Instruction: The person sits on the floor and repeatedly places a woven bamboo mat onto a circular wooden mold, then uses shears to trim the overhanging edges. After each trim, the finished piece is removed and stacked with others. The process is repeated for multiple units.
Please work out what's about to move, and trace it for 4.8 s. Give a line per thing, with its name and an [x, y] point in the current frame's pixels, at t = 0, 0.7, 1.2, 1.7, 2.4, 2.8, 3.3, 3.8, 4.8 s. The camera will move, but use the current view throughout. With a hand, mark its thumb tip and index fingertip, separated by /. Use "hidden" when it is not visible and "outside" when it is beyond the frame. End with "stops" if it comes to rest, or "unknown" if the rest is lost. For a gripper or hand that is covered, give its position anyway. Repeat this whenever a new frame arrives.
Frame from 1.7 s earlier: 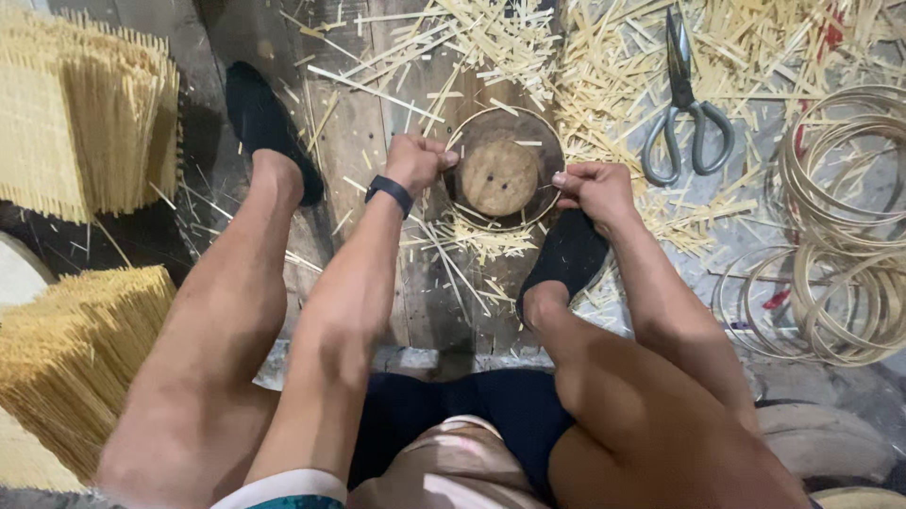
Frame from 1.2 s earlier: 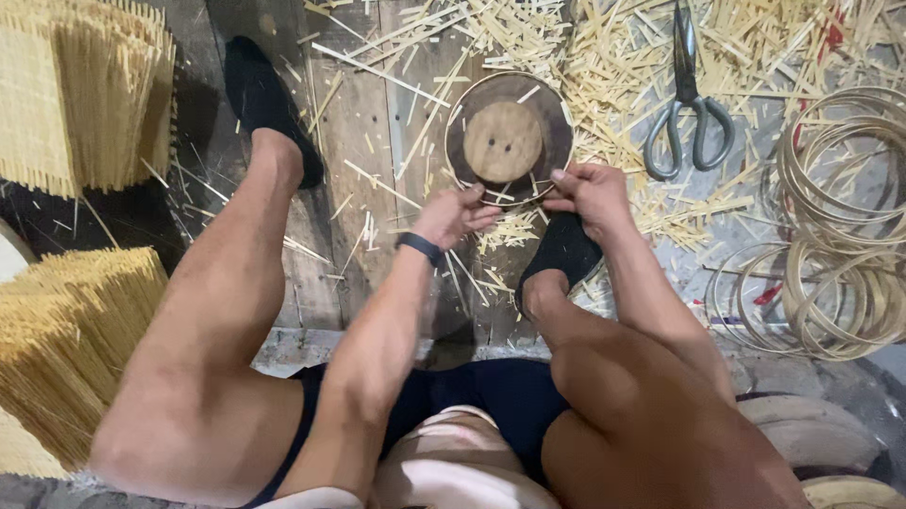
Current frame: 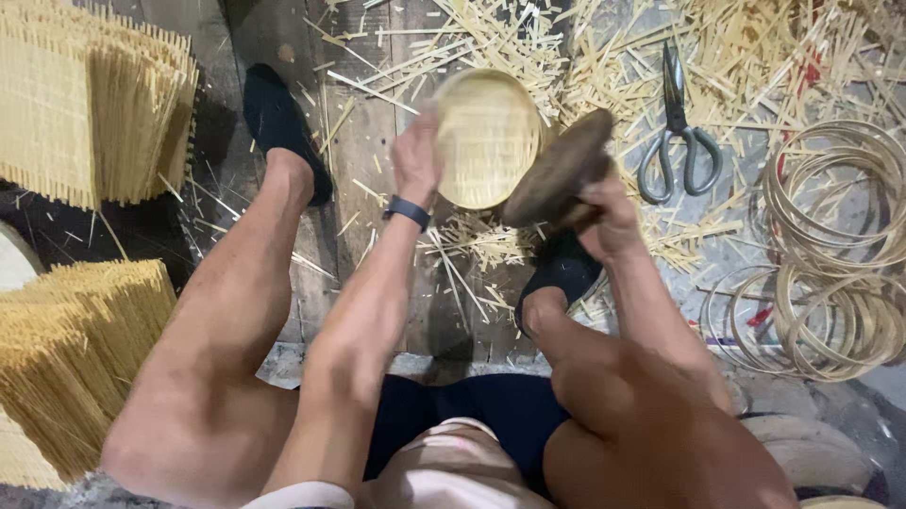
round wooden mold: [561, 173] [616, 170] [618, 168] [609, 160] [523, 124] [547, 139] [555, 144] [539, 138] hidden
round woven bamboo tray: [486, 139] [476, 138] [356, 7] outside hidden hidden hidden hidden hidden
woven bamboo mat: hidden hidden hidden hidden [24, 81] [18, 85] [71, 85] [32, 99] [514, 125]
left hand: [427, 108]/[441, 140] [446, 199]/[454, 181] unknown
right hand: [585, 193]/[578, 153] [632, 191]/[636, 155] [633, 184]/[637, 149] [627, 174]/[632, 138] [551, 137]/[541, 125] [597, 160]/[580, 162] [583, 171]/[578, 159] [575, 174]/[570, 197] [573, 144]/[583, 140]

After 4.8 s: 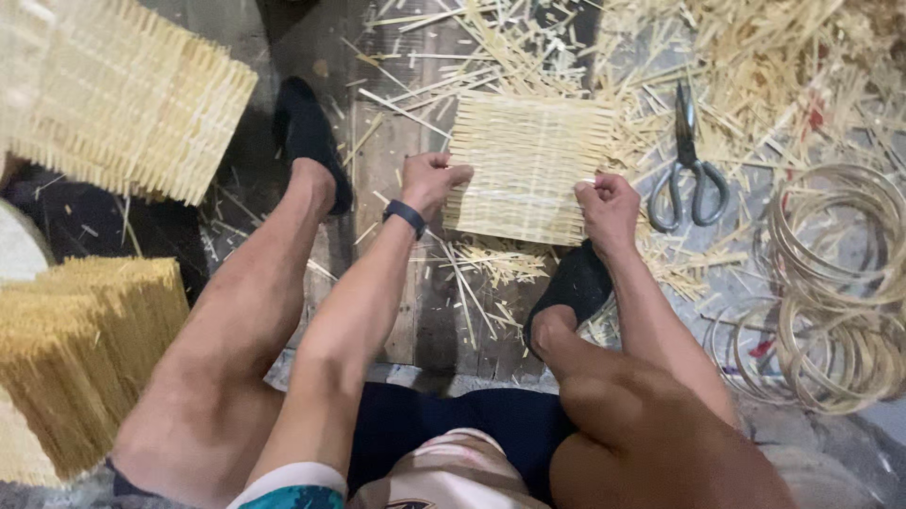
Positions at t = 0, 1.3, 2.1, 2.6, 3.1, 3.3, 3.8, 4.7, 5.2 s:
bamboo hoop: hidden hidden outside [733, 200] [578, 200] [558, 202] [527, 179] [533, 177] [534, 180]
left hand: [469, 172]/[462, 169] [423, 148]/[411, 134] [455, 139]/[450, 126] [588, 124]/[616, 129] [498, 109]/[498, 144] [476, 104]/[476, 139] [451, 113]/[462, 130] [475, 171]/[469, 164] [475, 172]/[472, 166]
right hand: [578, 187]/[587, 185] [899, 319]/[905, 321] [874, 351]/[875, 354] [763, 324]/[759, 318] [685, 137]/[694, 205] [654, 139]/[661, 203] [622, 161]/[615, 168] [592, 179]/[600, 173] [593, 182]/[600, 175]

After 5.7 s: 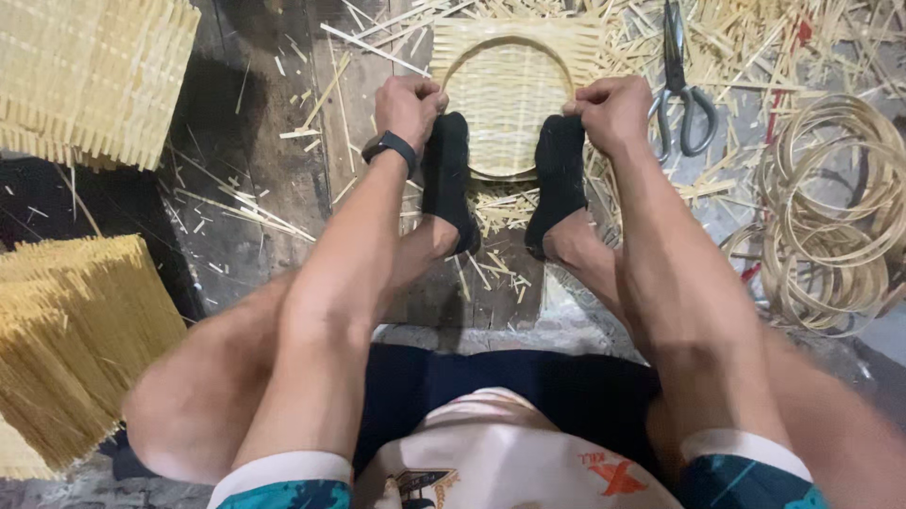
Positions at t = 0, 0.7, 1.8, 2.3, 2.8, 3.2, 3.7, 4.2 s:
round wooden mold: hidden hidden hidden hidden [498, 112] [511, 123] [522, 129] [523, 126]
metal shears: [675, 85] [675, 85] [675, 85] [675, 85] [675, 85] [675, 85] [675, 85] [662, 129]
woven bamboo mat: [510, 99] [526, 65] [512, 117] [503, 108] [498, 119] hidden hidden hidden
bamboo hoop: [507, 107] [517, 82] [516, 111] [504, 109] [517, 123] [517, 123] [517, 123] [532, 119]
left hand: [440, 96]/[435, 87] [509, 22]/[505, 21] [465, 80]/[454, 79] [467, 78]/[457, 62] [480, 171]/[497, 157] [413, 137]/[413, 125] [461, 128]/[450, 106] [547, 158]/[505, 91]
right hand: [570, 100]/[579, 92] [490, 133]/[493, 91] [497, 33]/[519, 49] [689, 23]/[705, 11] [575, 130]/[589, 104] [473, 158]/[470, 84] [493, 152]/[505, 91] [650, 175]/[674, 157]

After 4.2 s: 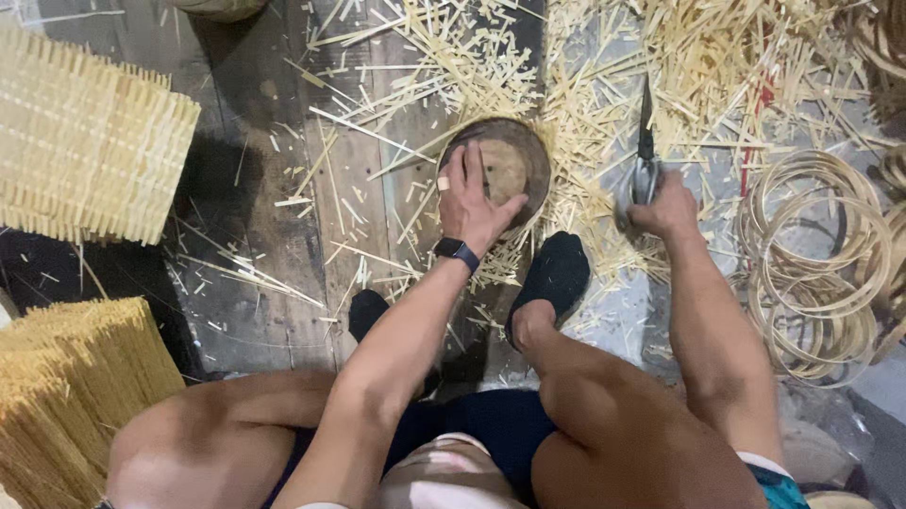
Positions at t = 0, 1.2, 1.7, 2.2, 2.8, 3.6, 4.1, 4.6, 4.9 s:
metal shears: [644, 158] [590, 165] [578, 161] [569, 153] [561, 151] [564, 155] [579, 152] [570, 153] [566, 154]
left hand: [520, 200]/[473, 142] [517, 216]/[501, 136] [523, 210]/[492, 138] [505, 225]/[512, 145] [500, 231]/[507, 150] [502, 221]/[495, 146] [506, 220]/[488, 145] [511, 216]/[482, 139] [498, 227]/[500, 149]
right hand: [635, 203]/[658, 184] [606, 183]/[631, 179] [595, 185]/[625, 172] [593, 170]/[615, 160] [592, 163]/[606, 151] [587, 166]/[603, 159] [588, 174]/[615, 173] [588, 168]/[610, 160] [589, 173]/[609, 168]

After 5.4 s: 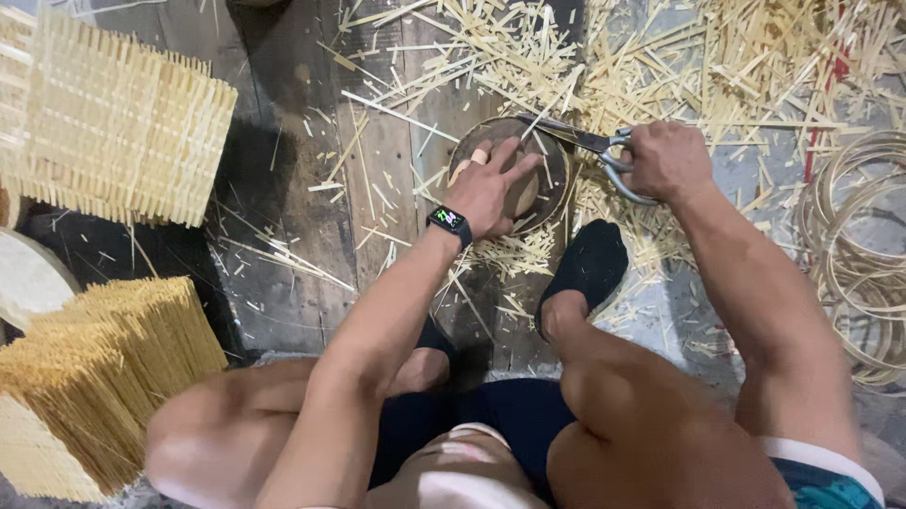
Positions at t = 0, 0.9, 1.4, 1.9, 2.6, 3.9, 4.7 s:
round wooden mold: [510, 174] [532, 181] [534, 184] [534, 184] [529, 163] [701, 159] [695, 152]
metal shears: [595, 143] [702, 105] stops
woven bamboo mat: hidden [533, 181] [531, 185] [533, 181] [528, 164] [485, 165] outside
bamboo hoop: [510, 174] [533, 181] [531, 185] [532, 181] [528, 163] hidden hidden
left hand: [506, 230]/[538, 156] [533, 139]/[506, 109] [519, 132]/[514, 120] [478, 185]/[473, 184] [501, 207]/[500, 218] [517, 202]/[507, 166] outside
right hand: [619, 157]/[643, 153] [636, 173]/[653, 155] [581, 160]/[588, 160] [586, 192]/[588, 190] [568, 196]/[570, 205] [670, 179]/[733, 130] [666, 166]/[736, 112]

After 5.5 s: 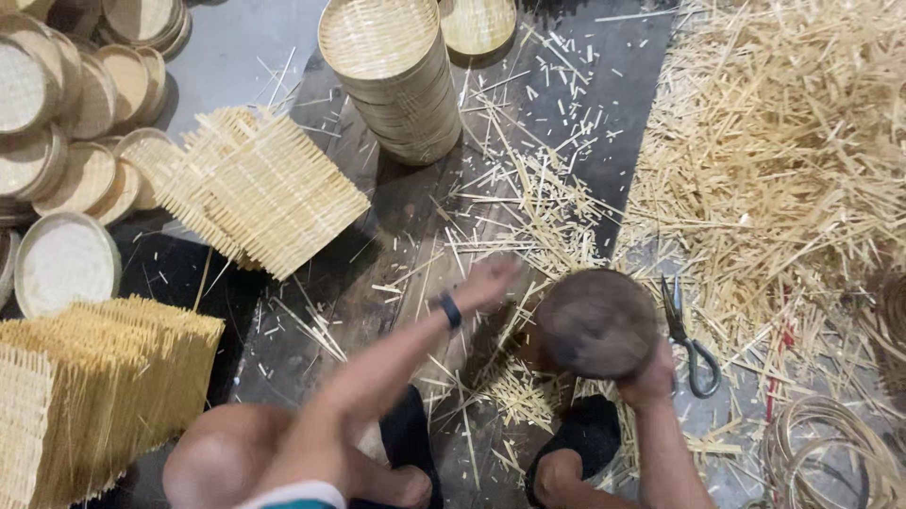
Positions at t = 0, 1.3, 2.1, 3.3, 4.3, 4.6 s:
round wooden mold: [596, 325] [526, 310] [526, 310] hidden hidden hidden
woven bamboo mat: [279, 195] [266, 191] [433, 232] [567, 321] stops
bamboo hoop: hidden hidden hidden hidden [829, 430] [729, 380]
left hand: [512, 260]/[502, 254] [318, 253]/[290, 218] [401, 278]/[411, 276] [454, 290]/[431, 267] [637, 359]/[635, 340] [698, 384]/[702, 379]
right hand: [643, 333]/[627, 312] [577, 365]/[572, 365] [594, 349]/[576, 353] [729, 392]/[753, 401] [776, 480]/[787, 470] [692, 437]/[704, 437]

